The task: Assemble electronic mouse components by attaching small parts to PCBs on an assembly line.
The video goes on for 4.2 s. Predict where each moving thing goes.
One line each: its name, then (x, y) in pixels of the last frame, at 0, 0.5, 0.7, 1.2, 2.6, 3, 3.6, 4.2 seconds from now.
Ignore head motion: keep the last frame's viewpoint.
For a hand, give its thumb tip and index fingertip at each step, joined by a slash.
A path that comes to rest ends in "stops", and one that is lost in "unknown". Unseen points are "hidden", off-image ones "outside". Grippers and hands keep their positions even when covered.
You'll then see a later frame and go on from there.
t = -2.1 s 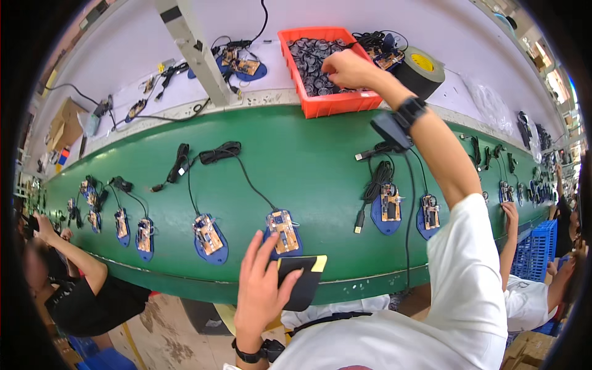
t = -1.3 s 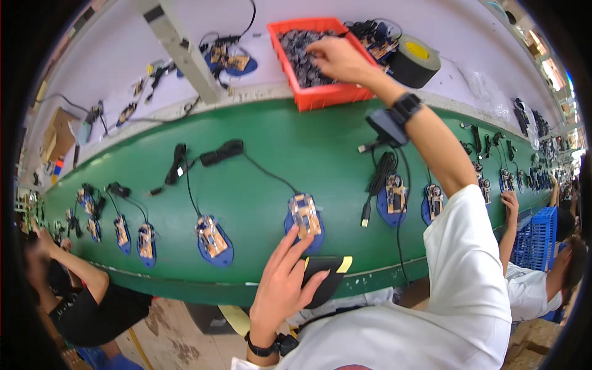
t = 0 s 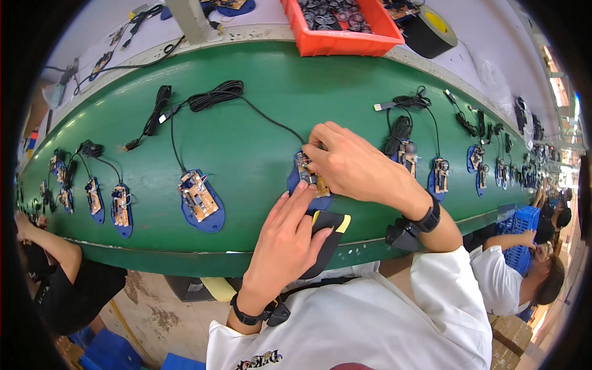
black tape sheet with yellow backing: (325, 240) (300, 242) (298, 244) (299, 242) (325, 242) stops
small black tape strip: hidden hidden hidden (331, 227) (314, 185) stops
left hand: (326, 230)/(309, 215) (299, 229)/(291, 222) (293, 229)/(286, 223) (284, 216)/(278, 222) (319, 231)/(302, 226) (320, 231)/(304, 227) (318, 235)/(298, 230) (321, 235)/(303, 227)
right hand: (318, 171)/(315, 156) (316, 229)/(313, 207) (313, 228)/(314, 207) (312, 230)/(318, 225) (312, 188)/(308, 182) (317, 180)/(316, 170) (316, 188)/(322, 141) (332, 188)/(334, 141)

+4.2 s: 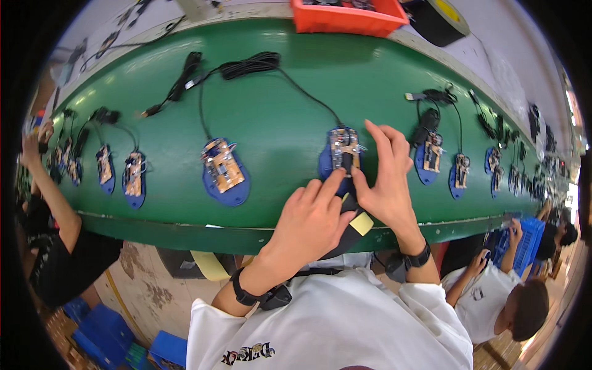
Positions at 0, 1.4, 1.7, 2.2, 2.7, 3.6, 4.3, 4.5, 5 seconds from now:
blue mouse base with circuit board and cable: (225, 171) (250, 162) (242, 160) (251, 160) (240, 163) (256, 162) stops
black tape sheet with yellow backing: (350, 227) (275, 227) (279, 236) (283, 221) (261, 225) (285, 239) (286, 236) stops
small black scroll wheel: hidden (258, 62) (238, 138) (243, 138) (225, 143) (255, 140) stops
left hand: (346, 216)/(329, 207) (269, 221)/(248, 221) (274, 235)/(248, 233) (277, 213)/(262, 203) (252, 213)/(242, 206) (276, 225)/(259, 222) (281, 218)/(256, 220) (279, 214)/(256, 217) (282, 218)/(262, 215)
right hand: (361, 171)/(369, 123) (286, 73)/(274, 67) (268, 153)/(252, 137) (267, 153)/(259, 140) (247, 175)/(244, 141) (270, 162)/(264, 155) (272, 176)/(265, 167) (272, 175)/(270, 170) (276, 166)/(267, 145)

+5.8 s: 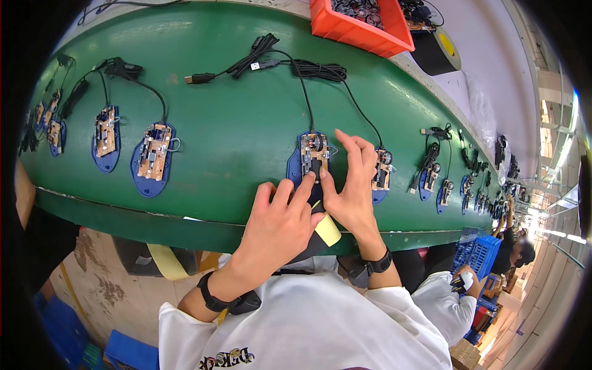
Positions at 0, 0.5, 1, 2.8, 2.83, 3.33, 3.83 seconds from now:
blue mouse base with circuit board and cable: (310, 161) (302, 163) (350, 162) stops
blue mouse base with circuit board and cable: (153, 158) (153, 158) (173, 146) (209, 145) stops
black tape sheet with yellow backing: (319, 231) (312, 236) (216, 215) (231, 218) (231, 218) (212, 225) (225, 221)
small black scroll wheel: (316, 142) (304, 145) (352, 142) stops
small black scroll wheel: hidden hidden (349, 3) (215, 122) stops
small black tape strip: (315, 167) (305, 168) (353, 166) stops
small black tape strip: hidden hidden hidden hidden hidden (197, 201) (217, 194)
left hand: (314, 218)/(297, 207) (303, 239)/(282, 229) (194, 185)/(186, 196) (222, 200)/(203, 206) (222, 199)/(204, 205) (200, 203)/(186, 210) (213, 207)/(203, 210)
right hand: (326, 173)/(338, 131) (312, 172)/(309, 123) (353, 7)/(355, 1) (229, 140)/(219, 125) (229, 140)/(220, 126) (213, 194)/(204, 170) (226, 199)/(223, 184)

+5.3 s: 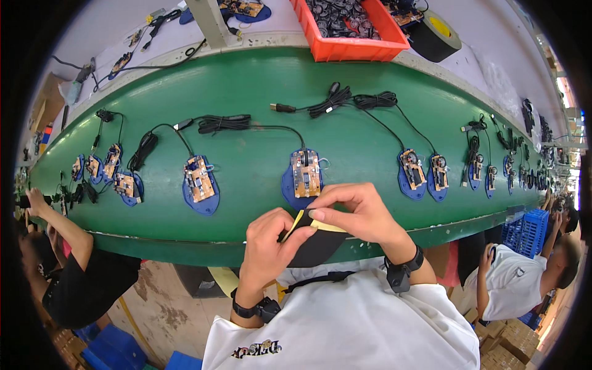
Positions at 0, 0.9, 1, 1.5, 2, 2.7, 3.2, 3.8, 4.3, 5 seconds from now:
blue mouse base with circuit board and cable: (303, 179) (303, 179) (303, 179) (304, 177) (306, 177) (306, 178) (310, 181) (344, 171) (336, 171) (336, 171)
black tape sheet with yellow backing: (314, 239) (322, 242) (322, 241) (324, 242) (326, 242) (323, 244) (324, 245) (280, 233) (289, 267) (305, 304)
small black scroll wheel: (305, 158) (305, 158) (305, 158) (307, 159) (309, 159) (310, 159) (310, 162) (344, 149) hidden hidden
small black tape strip: (308, 216) (311, 187) (309, 188) (308, 187) (310, 185) (311, 185) (314, 184) (346, 174) hidden hidden
left hand: (309, 227)/(290, 232) (325, 247)/(297, 234) (324, 241)/(291, 230) (330, 236)/(296, 229) (328, 237)/(295, 230) (323, 235)/(293, 229) (324, 236)/(299, 225) (280, 226)/(251, 225) (288, 298)/(265, 287) (249, 291)/(252, 296)
right hand: (314, 219)/(308, 212) (318, 184)/(317, 179) (316, 185)/(315, 180) (315, 191)/(313, 182) (316, 177)/(344, 127) (320, 180)/(343, 132) (315, 174)/(309, 153) (347, 157)/(347, 138) (311, 270)/(292, 247) (346, 306)/(325, 312)

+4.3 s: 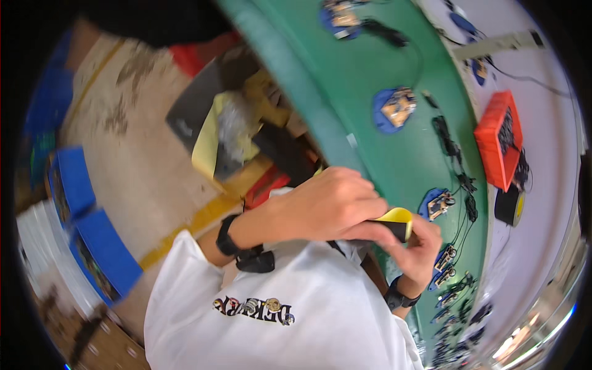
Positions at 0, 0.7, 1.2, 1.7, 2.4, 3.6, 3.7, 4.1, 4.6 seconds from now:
black tape sheet with yellow backing: (390, 225) (310, 254) (314, 199) (319, 201) (309, 177) (297, 187) (304, 187) hidden hidden
left hand: (385, 245)/(362, 216) (254, 189)/(243, 193) (295, 166)/(293, 166) (310, 183)/(316, 171) (296, 170)/(298, 168) (300, 148)/(301, 142) (300, 148)/(301, 141) (310, 137)/(311, 132) (323, 142)/(325, 139)
right hand: (378, 240)/(391, 214) (361, 289)/(350, 280) (345, 223)/(337, 215) (347, 216)/(338, 211) (334, 201)/(329, 194) (319, 214)/(318, 206) (327, 211)/(321, 203) (335, 208)/(327, 185) (307, 215)/(299, 178)

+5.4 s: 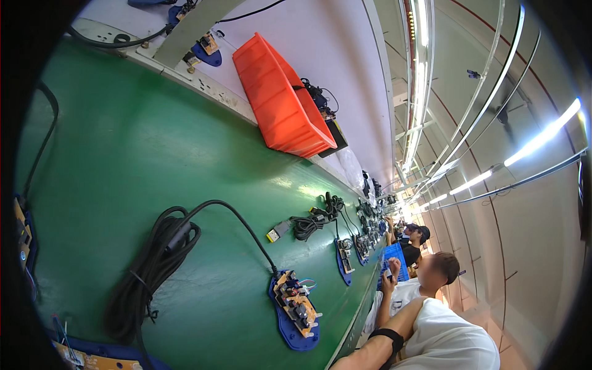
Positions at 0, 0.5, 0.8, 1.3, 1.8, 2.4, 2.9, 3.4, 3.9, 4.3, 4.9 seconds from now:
black tape sheet with yellow backing: hidden hidden outside outside outside (361, 353) (399, 317) outside outside outside outside
purple and gold snack bag: hidden hidden outside hidden hidden (402, 29) hidden hidden hidden hidden hidden
left hand: (157, 321)/(153, 317) (188, 362)/(183, 359) outside unknown
right hand: outside outside outside outside outside (364, 332)/(368, 325) (403, 304)/(400, 300) (402, 365)/(398, 358) outside (231, 319)/(225, 312) (260, 311)/(257, 305)

